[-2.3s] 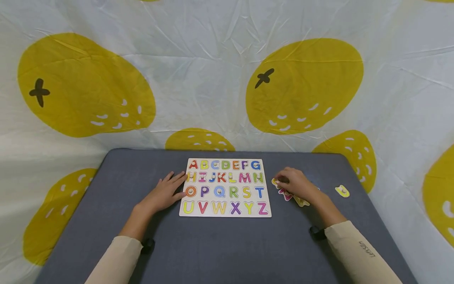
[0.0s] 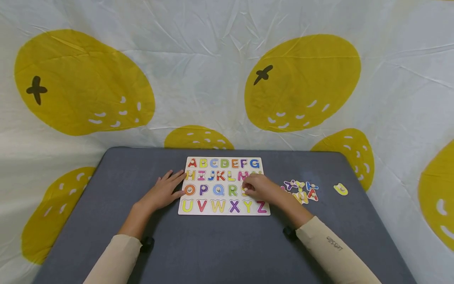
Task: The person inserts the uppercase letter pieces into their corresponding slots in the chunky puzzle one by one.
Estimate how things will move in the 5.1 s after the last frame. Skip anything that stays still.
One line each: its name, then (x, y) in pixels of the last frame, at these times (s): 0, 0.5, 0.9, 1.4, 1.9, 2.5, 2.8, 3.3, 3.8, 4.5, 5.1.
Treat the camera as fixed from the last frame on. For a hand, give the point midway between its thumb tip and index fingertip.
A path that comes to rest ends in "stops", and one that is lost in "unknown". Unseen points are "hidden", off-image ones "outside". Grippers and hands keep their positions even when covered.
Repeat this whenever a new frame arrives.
blue letter T piece: (311, 186) (311, 186) (311, 186) (310, 185) (311, 186) (296, 182) (283, 182) (260, 187) (258, 189) stops
right hand: (249, 191) (267, 185) (293, 182) (313, 184) (317, 187) (304, 185) (291, 186) (269, 190) (262, 192) (266, 190) (304, 184)

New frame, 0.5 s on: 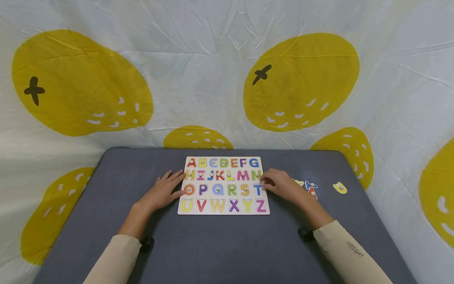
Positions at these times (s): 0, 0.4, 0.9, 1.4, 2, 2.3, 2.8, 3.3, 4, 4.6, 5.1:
blue letter T piece: (311, 185) (310, 185) (309, 184) (311, 185) (295, 181) (282, 182) (260, 187) stops
right hand: (266, 185) (292, 181) (313, 184) (316, 186) (303, 185) (290, 185) (268, 189) (262, 192) (265, 189) (303, 183) (332, 182)

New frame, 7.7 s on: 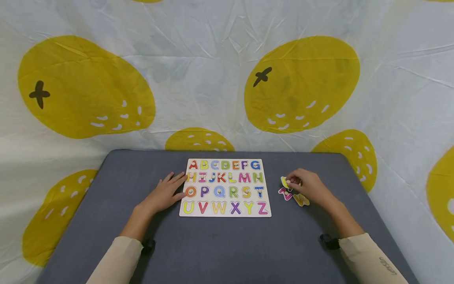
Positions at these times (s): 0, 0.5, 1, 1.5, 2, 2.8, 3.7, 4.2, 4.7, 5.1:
yellow letter U piece: (286, 182) (255, 184) (223, 192) (196, 200) (188, 204) stops
right hand: (292, 184) (260, 187) (228, 194) (200, 201) (193, 206) (190, 207) (235, 189) (282, 184) (311, 191) (318, 198)

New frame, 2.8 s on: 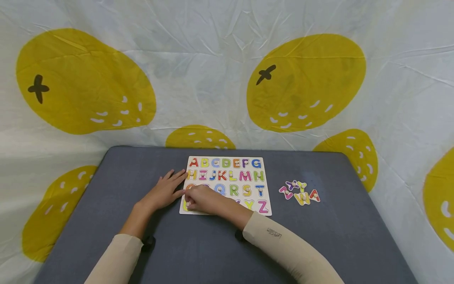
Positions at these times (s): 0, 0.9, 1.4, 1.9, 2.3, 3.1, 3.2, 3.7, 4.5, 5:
red letter V piece: (314, 196) (314, 196) (314, 196) (314, 196) (315, 197) (294, 192) (287, 191) (258, 194) (215, 201) (204, 205)
right hand: (191, 205) (236, 189) (284, 184) (312, 191) (319, 198) (300, 193) (293, 193) (262, 194) (218, 203) (209, 206)

